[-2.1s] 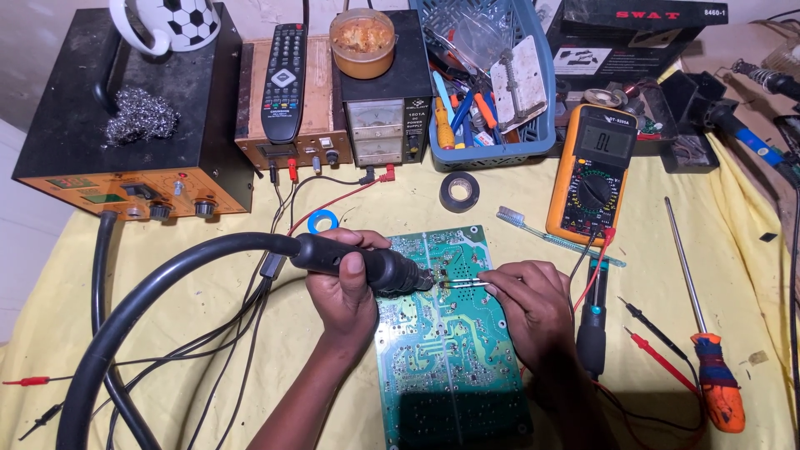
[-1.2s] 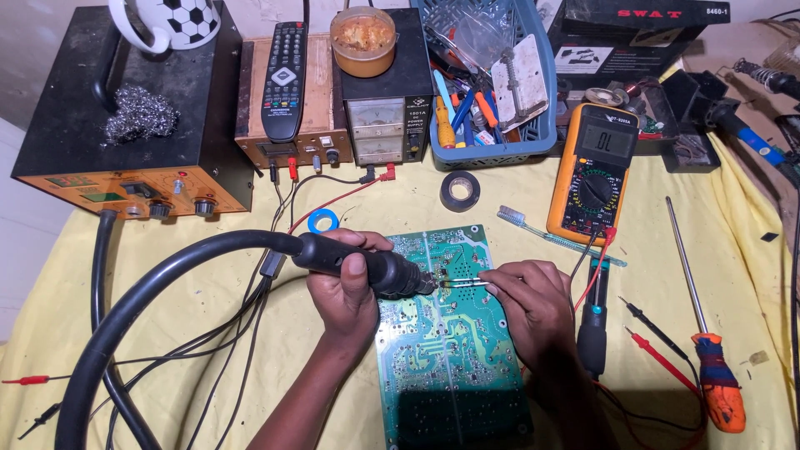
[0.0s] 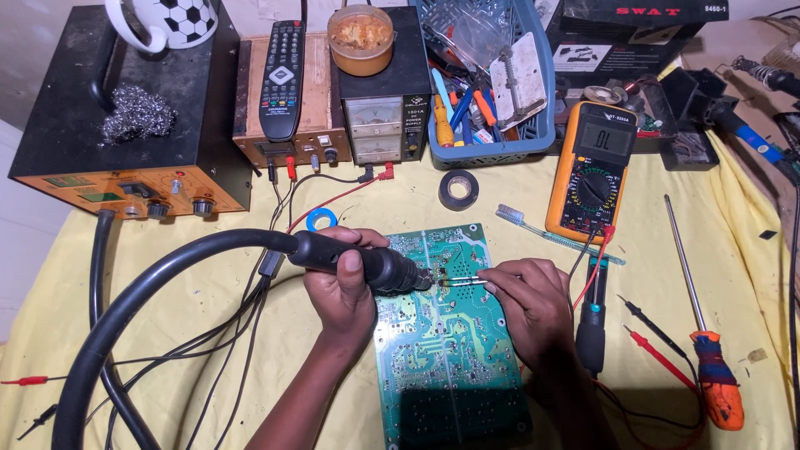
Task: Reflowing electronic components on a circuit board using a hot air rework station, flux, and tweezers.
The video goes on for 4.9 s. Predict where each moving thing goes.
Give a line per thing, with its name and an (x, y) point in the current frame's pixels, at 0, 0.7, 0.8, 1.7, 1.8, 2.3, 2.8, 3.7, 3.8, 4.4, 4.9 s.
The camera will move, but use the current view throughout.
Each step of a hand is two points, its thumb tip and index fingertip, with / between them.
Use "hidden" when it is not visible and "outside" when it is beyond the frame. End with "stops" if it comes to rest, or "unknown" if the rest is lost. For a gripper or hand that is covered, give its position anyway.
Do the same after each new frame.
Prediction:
black hot air gun handpiece: (361, 262) (362, 264) (361, 262) (362, 263) (362, 263) (361, 262) (362, 263) (377, 268) (387, 270) (430, 243) (444, 235)
metal tweezers: (470, 280) (471, 280) (475, 275) (475, 274) (475, 275) (476, 277) (477, 277) (477, 275) (481, 275) (486, 272) (488, 271)
left hand: (348, 248)/(355, 236) (349, 249)/(354, 237) (347, 248)/(352, 236) (350, 249)/(355, 235) (349, 248)/(354, 237) (348, 247)/(353, 235) (348, 248)/(353, 235) (368, 253)/(374, 240) (381, 254)/(385, 241) (466, 250)/(449, 230) (477, 242)/(459, 237)
right hand: (492, 284)/(479, 274) (493, 284)/(481, 271) (497, 279)/(487, 264) (499, 278)/(489, 265) (499, 278)/(489, 265) (498, 278)/(488, 269) (498, 277)/(488, 269) (500, 278)/(491, 268) (504, 276)/(493, 267) (508, 274)/(500, 265) (512, 273)/(503, 263)

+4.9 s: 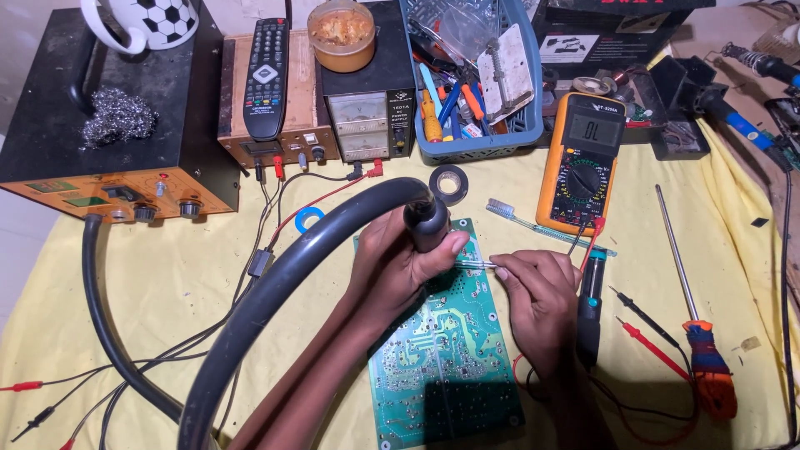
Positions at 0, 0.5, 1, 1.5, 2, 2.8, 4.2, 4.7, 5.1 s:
black hot air gun handpiece: (428, 230) (412, 237) (404, 234) (350, 234) (355, 241) stops
metal tweezers: (476, 265) (475, 264) (479, 265) (476, 268) (465, 273) stops
left hand: (461, 236)/(443, 232) (443, 238)/(429, 229) (436, 235)/(424, 225) (337, 208)/(353, 207) (346, 218)/(358, 215) (350, 224)/(361, 219) stops
right hand: (501, 267)/(491, 257) (501, 267)/(491, 257) (502, 267)/(492, 257) (498, 268)/(488, 262) (489, 275)/(479, 266) stops

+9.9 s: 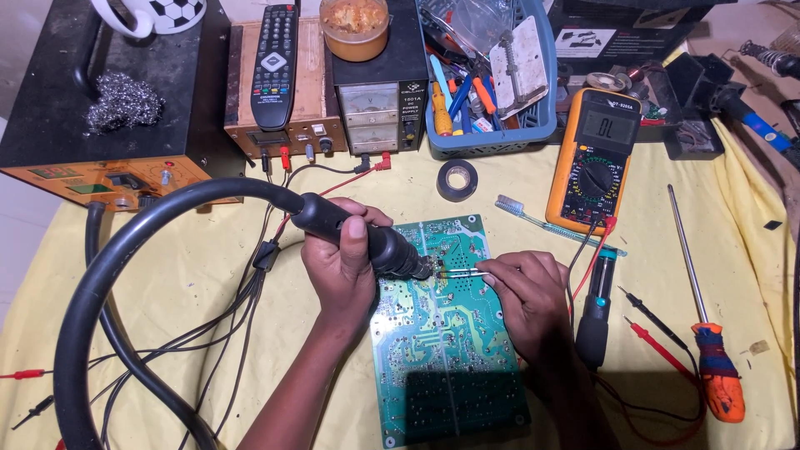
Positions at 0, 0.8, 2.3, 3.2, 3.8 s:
metal tweezers: (468, 271) (467, 271) (468, 271) (523, 245) (536, 243)
tiny black chip: (444, 274) (444, 274) (444, 274) (497, 236) (512, 235)
right hand: (490, 275)/(478, 267) (490, 275)/(478, 267) (491, 275)/(479, 266) (548, 255)/(545, 242) (563, 255)/(556, 242)

